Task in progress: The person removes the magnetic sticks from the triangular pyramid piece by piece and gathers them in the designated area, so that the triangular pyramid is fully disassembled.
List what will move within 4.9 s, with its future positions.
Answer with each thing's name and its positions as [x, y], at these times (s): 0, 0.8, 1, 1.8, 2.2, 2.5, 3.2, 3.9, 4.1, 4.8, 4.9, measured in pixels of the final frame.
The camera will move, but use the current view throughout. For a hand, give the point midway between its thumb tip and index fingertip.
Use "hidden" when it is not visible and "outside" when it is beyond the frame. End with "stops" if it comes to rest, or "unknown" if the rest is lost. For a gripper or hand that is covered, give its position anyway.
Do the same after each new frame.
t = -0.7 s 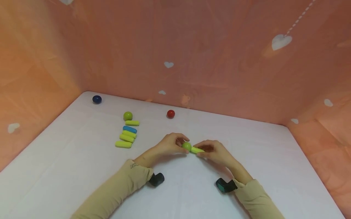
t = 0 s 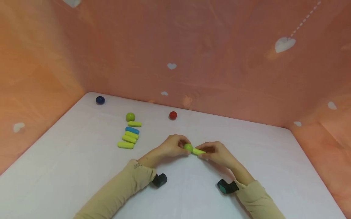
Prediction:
green magnetic ball: [188, 148] [184, 145] [181, 145] [182, 130] [188, 118] stops
left hand: [189, 149] [184, 147] [180, 146] [182, 130] [187, 118] [188, 118] [189, 119] [185, 123] [184, 128] [186, 141] [187, 143]

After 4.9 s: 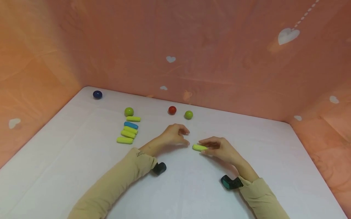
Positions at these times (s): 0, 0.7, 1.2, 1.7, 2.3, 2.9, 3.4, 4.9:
yellow-green magnetic stick: [200, 148] [200, 148] [201, 148] [189, 146] [172, 144] [152, 143] [136, 146] [126, 140]
left hand: [187, 139] [194, 147] [196, 149] [185, 147] [167, 146] [147, 145] [132, 148] [122, 139]
right hand: [198, 147] [206, 149] stops

